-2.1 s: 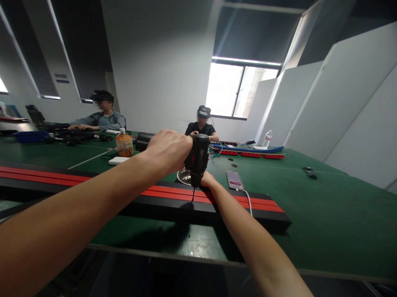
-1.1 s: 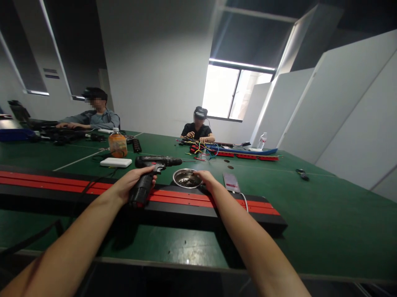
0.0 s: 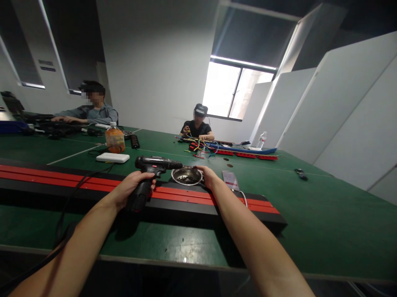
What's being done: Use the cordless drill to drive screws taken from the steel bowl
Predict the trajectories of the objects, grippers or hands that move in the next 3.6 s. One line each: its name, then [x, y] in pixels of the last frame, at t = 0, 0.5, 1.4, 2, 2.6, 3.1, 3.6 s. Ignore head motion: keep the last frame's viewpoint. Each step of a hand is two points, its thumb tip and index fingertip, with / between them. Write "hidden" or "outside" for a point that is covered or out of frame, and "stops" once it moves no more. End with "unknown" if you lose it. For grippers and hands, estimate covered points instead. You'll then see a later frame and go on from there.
black cordless drill: [148, 173] [147, 173] [149, 174] [143, 152] [159, 153] [171, 153] [185, 149]
left hand: [157, 176]/[155, 180] [156, 176]/[155, 180] [156, 176]/[154, 181] [153, 159]/[146, 164] [153, 166]/[160, 160] [164, 155]/[171, 150] [183, 163]/[181, 155]
right hand: [195, 167]/[194, 169] [195, 167]/[194, 169] [194, 167]/[194, 169] [193, 168]/[193, 170] [189, 175]/[191, 176] [188, 176]/[190, 177] [187, 176]/[189, 172]

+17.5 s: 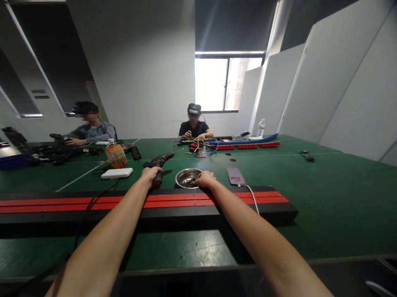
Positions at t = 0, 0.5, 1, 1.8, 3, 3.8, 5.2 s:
black cordless drill: [158, 166] [139, 159] [145, 181] [156, 188] stops
left hand: [161, 164]/[160, 166] [146, 160]/[150, 160] [155, 180]/[159, 177] [166, 186]/[170, 188] stops

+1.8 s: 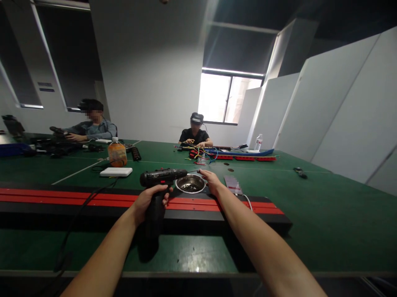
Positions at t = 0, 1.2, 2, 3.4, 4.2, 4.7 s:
black cordless drill: [159, 189] [158, 190] [158, 190] [159, 190] [160, 169] [193, 161]
left hand: [168, 188]/[171, 189] [168, 188]/[172, 191] [168, 187]/[172, 191] [169, 188]/[173, 191] [165, 169]/[169, 163] [188, 163]/[189, 156]

